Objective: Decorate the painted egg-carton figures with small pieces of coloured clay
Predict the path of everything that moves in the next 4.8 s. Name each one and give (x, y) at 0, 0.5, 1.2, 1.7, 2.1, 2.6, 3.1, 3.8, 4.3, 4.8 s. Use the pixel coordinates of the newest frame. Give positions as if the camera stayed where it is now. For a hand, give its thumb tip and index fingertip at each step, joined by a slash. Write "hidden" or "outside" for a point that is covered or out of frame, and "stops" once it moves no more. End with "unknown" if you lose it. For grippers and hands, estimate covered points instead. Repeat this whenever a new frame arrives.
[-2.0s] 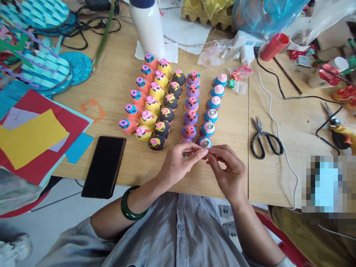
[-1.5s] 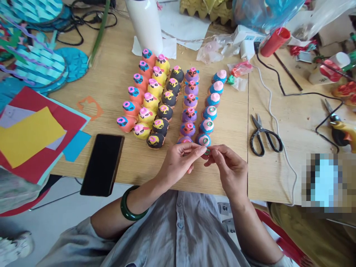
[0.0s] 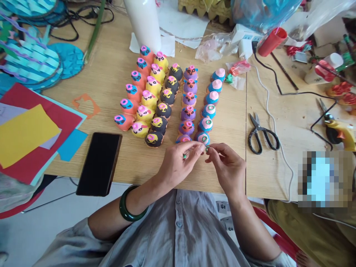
green clay lump: (185, 156) (184, 154) (179, 134) (179, 136) (180, 136) (180, 136) (179, 128) (180, 145) (174, 168) (183, 170)
small green clay ring: (207, 148) (207, 148) (223, 109) (216, 88) (214, 90) (212, 91) (208, 107) stops
left hand: (205, 147)/(205, 153) (206, 146)/(206, 150) (196, 119)/(201, 124) (196, 124)/(202, 127) (196, 124)/(202, 128) (195, 124)/(201, 129) (184, 112)/(199, 114) (188, 140)/(193, 131) (182, 150)/(193, 145) (203, 174)/(206, 164)
right hand: (208, 149)/(205, 150) (212, 146)/(207, 147) (225, 107)/(223, 111) (219, 90)/(217, 93) (218, 92)/(217, 91) (230, 104)/(213, 90) (233, 104)/(222, 94) (199, 145)/(197, 132) (198, 172)/(195, 162) (199, 174)/(195, 170)

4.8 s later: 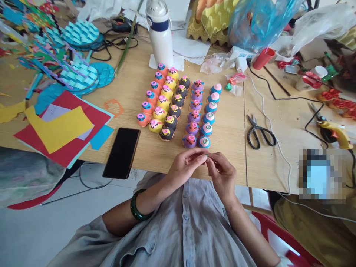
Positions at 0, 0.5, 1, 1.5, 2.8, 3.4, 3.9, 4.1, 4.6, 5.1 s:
green clay lump: (193, 153) (199, 156) (206, 158) (204, 159) hidden hidden (193, 155) hidden hidden hidden
left hand: (209, 156)/(211, 151) (208, 156)/(203, 162) (207, 158)/(205, 159) (205, 158)/(203, 158) (205, 159)/(203, 157) (207, 158)/(203, 160) (199, 155)/(200, 155) (200, 154)/(201, 155) (207, 159)/(209, 156) (207, 158)/(207, 157)
right hand: (205, 159)/(201, 156) (205, 164)/(203, 157) (205, 162)/(206, 158) (204, 164)/(205, 158) (204, 164)/(204, 161) (204, 164)/(203, 159) (213, 154)/(212, 153) (210, 155)/(209, 153) (209, 155)/(205, 163) (208, 156)/(205, 163)

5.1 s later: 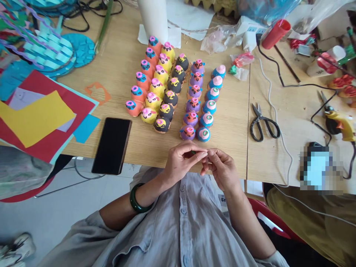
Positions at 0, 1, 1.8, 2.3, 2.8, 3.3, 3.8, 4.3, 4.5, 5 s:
small green clay ring: (208, 151) (205, 150) hidden hidden (202, 147) stops
left hand: (208, 153)/(207, 152) (207, 151)/(208, 146) (205, 148)/(206, 145) (205, 147)/(206, 146) (205, 146)/(205, 146) (205, 144)/(205, 148) (207, 146)/(205, 150) (203, 143)/(204, 145) (202, 143)/(204, 145) (202, 144)/(201, 148)

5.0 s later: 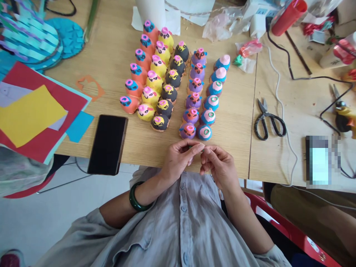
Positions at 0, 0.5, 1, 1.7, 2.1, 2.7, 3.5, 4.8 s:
left hand: (203, 145)/(202, 149) (204, 144)/(203, 146) (201, 142)/(204, 143) (205, 145)/(207, 150) (204, 150)/(207, 151) (203, 146)/(201, 156) (200, 147)/(203, 151) (203, 143)/(202, 146)
right hand: (206, 149)/(202, 153) (205, 149)/(201, 152) (206, 147)/(201, 148) (207, 151)/(207, 150) (206, 151)/(203, 149) (209, 150)/(206, 145) (208, 148)/(207, 152) (207, 146)/(206, 148)

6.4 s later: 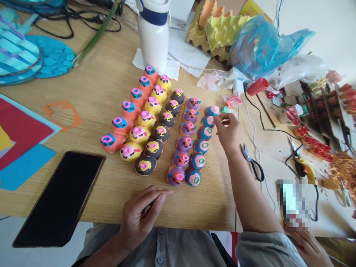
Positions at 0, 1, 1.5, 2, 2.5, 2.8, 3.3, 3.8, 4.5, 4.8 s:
left hand: (164, 196)/(175, 192) (163, 196)/(175, 193) (164, 197)/(175, 193) (164, 197)/(175, 193) (164, 197)/(176, 193) (164, 198)/(175, 193) (164, 197)/(176, 193) (162, 198)/(173, 192) (172, 208)/(178, 186) (175, 219)/(182, 206)
right hand: (216, 118)/(217, 120) (223, 123)/(215, 119) (221, 122)/(217, 118) (216, 120)/(213, 121) (220, 129)/(209, 118) (226, 130)/(215, 113) (222, 131)/(210, 118) (229, 130)/(219, 117) (171, 215)/(167, 214) (181, 218)/(178, 220)

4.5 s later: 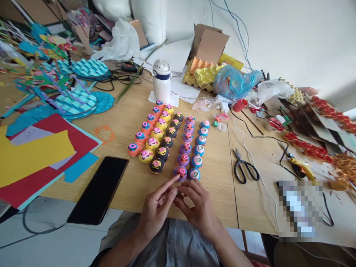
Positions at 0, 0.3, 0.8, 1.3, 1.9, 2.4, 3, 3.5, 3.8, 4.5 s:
green clay lump: hidden (183, 195) (182, 202) (183, 202) (185, 201) (185, 196) (181, 198) (178, 193) (177, 189) (174, 182)
tiny green clay piece: hidden hidden hidden hidden hidden hidden hidden (197, 185) (201, 186) (191, 178)
left hand: (177, 189)/(181, 177) (179, 198)/(184, 191) (181, 204)/(186, 200) (183, 203)/(186, 202) (184, 202)/(187, 200) (182, 197)/(185, 194) (181, 198)/(185, 198) (173, 184)/(176, 179) (179, 187)/(180, 188) (187, 182)/(191, 176)
right hand: (176, 195)/(173, 192) (184, 197)/(182, 203) (185, 200)/(184, 210) (186, 200)/(184, 208) (186, 199)/(185, 206) (187, 195)/(184, 202) (184, 196)/(183, 203) (199, 188)/(197, 185) (202, 183)/(196, 191) (194, 177)/(191, 187)

